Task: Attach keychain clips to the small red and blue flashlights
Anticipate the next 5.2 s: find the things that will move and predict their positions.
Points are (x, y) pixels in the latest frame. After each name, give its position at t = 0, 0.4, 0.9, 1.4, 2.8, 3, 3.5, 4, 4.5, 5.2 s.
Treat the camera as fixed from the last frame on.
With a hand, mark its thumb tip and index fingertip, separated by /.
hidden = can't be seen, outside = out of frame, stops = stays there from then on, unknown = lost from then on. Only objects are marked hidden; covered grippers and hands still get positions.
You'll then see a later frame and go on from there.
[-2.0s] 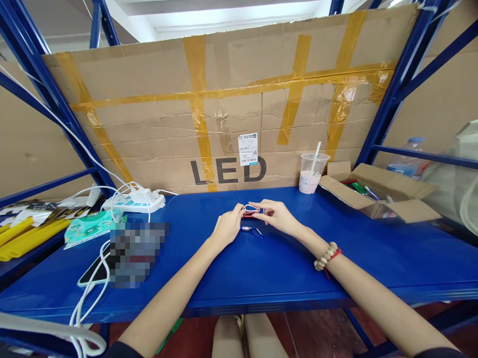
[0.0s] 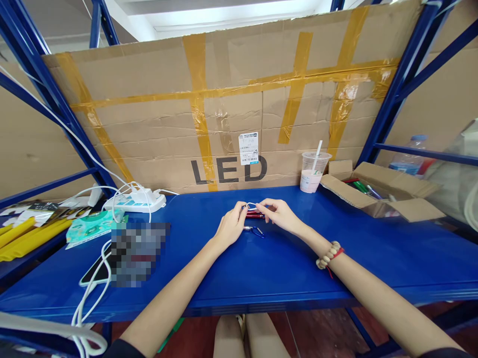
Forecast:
blue carabiner keychain clip: (252, 207) (252, 206) (252, 207) (251, 211) (252, 212) (252, 211) (254, 209) (254, 208) (258, 203) (265, 212)
small blue flashlight: (243, 210) (242, 209) (242, 210) hidden hidden hidden (245, 213) (244, 216) (248, 219) (242, 212)
left hand: (247, 209)/(248, 209) (246, 208)/(248, 206) (247, 208)/(249, 210) (246, 209)/(251, 209) (248, 210)/(249, 215) (249, 210)/(250, 215) (252, 212)/(253, 212) (254, 215)/(254, 218) (259, 220)/(258, 222) (251, 211)/(250, 213)
right hand: (255, 206)/(257, 212) (256, 205)/(251, 202) (252, 215)/(247, 204) (254, 216)/(248, 214) (252, 217)/(250, 217) (253, 216)/(250, 215) (255, 211)/(253, 211) (255, 211)/(250, 209) (258, 206)/(252, 203) (278, 209)/(276, 211)

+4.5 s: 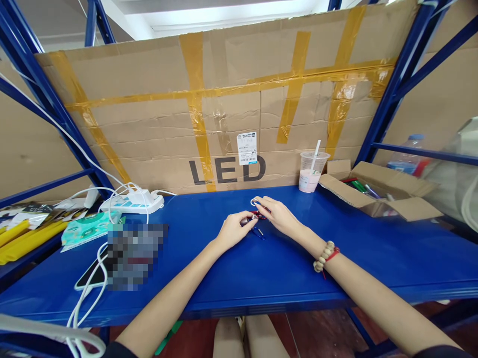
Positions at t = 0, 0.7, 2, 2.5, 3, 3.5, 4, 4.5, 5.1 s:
blue carabiner keychain clip: (256, 204) (264, 213) stops
small blue flashlight: (246, 220) (241, 213) (243, 216) (241, 213) stops
left hand: (257, 221)/(257, 223) (249, 212)/(249, 213) (250, 213)/(251, 219) (248, 211)/(248, 216) (244, 210)/(245, 213) (245, 211)/(245, 214) (248, 211)/(248, 216) (248, 212)/(248, 216) (245, 208)/(247, 212)
right hand: (256, 206)/(250, 204) (277, 209)/(275, 211) (256, 207)/(255, 206) (259, 205)/(260, 205) (260, 207)/(260, 208) (261, 205)/(261, 206) stops

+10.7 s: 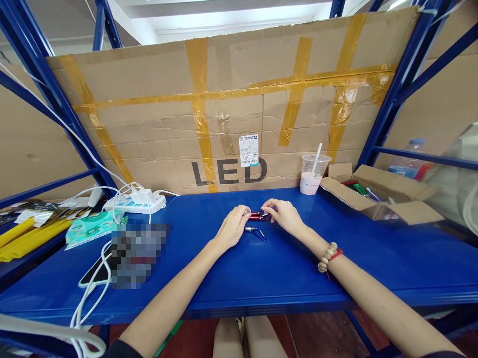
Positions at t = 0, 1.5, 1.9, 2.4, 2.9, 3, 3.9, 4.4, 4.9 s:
blue carabiner keychain clip: (265, 214) (267, 217) (265, 212) (262, 210) (258, 212) (257, 213) (257, 222) (257, 217) (259, 212)
small blue flashlight: (246, 212) (246, 212) (246, 212) (245, 211) (249, 213) (249, 214) (250, 223) (249, 217) (249, 214)
left hand: (249, 213)/(251, 216) (249, 213)/(251, 217) (250, 214)/(251, 217) (249, 213)/(250, 213) (253, 216)/(257, 214) (253, 217)/(257, 215) (253, 223)/(257, 221) (250, 217)/(254, 214) (248, 215)/(253, 214)
right hand: (262, 208)/(263, 210) (262, 221)/(261, 222) (262, 215)/(257, 213) (258, 206)/(255, 205) (255, 213)/(255, 212) (256, 214)/(255, 214) (256, 220)/(259, 228) (253, 216)/(257, 223) (256, 214)/(253, 211)

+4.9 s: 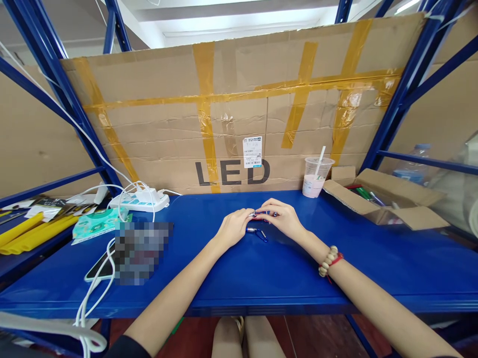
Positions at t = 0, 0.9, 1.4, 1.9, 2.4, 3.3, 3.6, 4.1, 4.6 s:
blue carabiner keychain clip: (261, 213) (260, 217) (259, 222) (258, 223) (257, 224) (261, 213) stops
small blue flashlight: (252, 215) (252, 218) (253, 223) (252, 224) (251, 225) (253, 213) (254, 216) stops
left hand: (251, 216)/(255, 215) (254, 220)/(256, 220) (255, 225)/(258, 223) (252, 226)/(256, 225) (251, 222)/(258, 217) (251, 215)/(256, 212) (252, 216)/(256, 214) (252, 218)/(256, 216) (252, 220)/(257, 218)
right hand: (259, 215)/(256, 212) (258, 217)/(257, 218) (259, 220)/(260, 222) (257, 224)/(258, 227) (255, 221)/(258, 230) (262, 212)/(259, 210) (263, 213)/(258, 213) (260, 216)/(257, 217) (259, 218)/(258, 219)

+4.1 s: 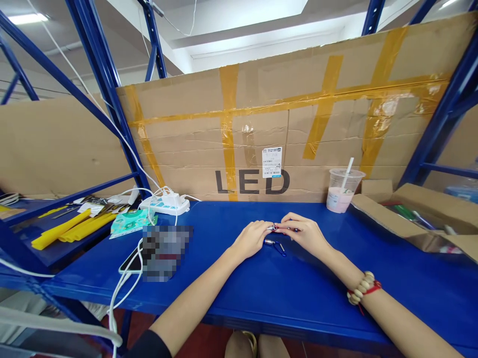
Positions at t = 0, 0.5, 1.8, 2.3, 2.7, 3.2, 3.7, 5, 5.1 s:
left hand: (270, 230)/(275, 228) (270, 232)/(275, 230) (270, 233)/(274, 230) (269, 233)/(274, 230) (270, 232)/(274, 230) (270, 235)/(274, 231) (275, 239)/(277, 239) (271, 235)/(274, 234) (272, 235)/(275, 235)
right hand: (279, 229)/(275, 229) (278, 230)/(277, 231) (277, 233)/(276, 232) (276, 232)/(276, 232) (277, 231)/(276, 232) (277, 233)/(277, 234) (279, 233)/(282, 241) (274, 232)/(278, 242) (273, 232)/(277, 242)

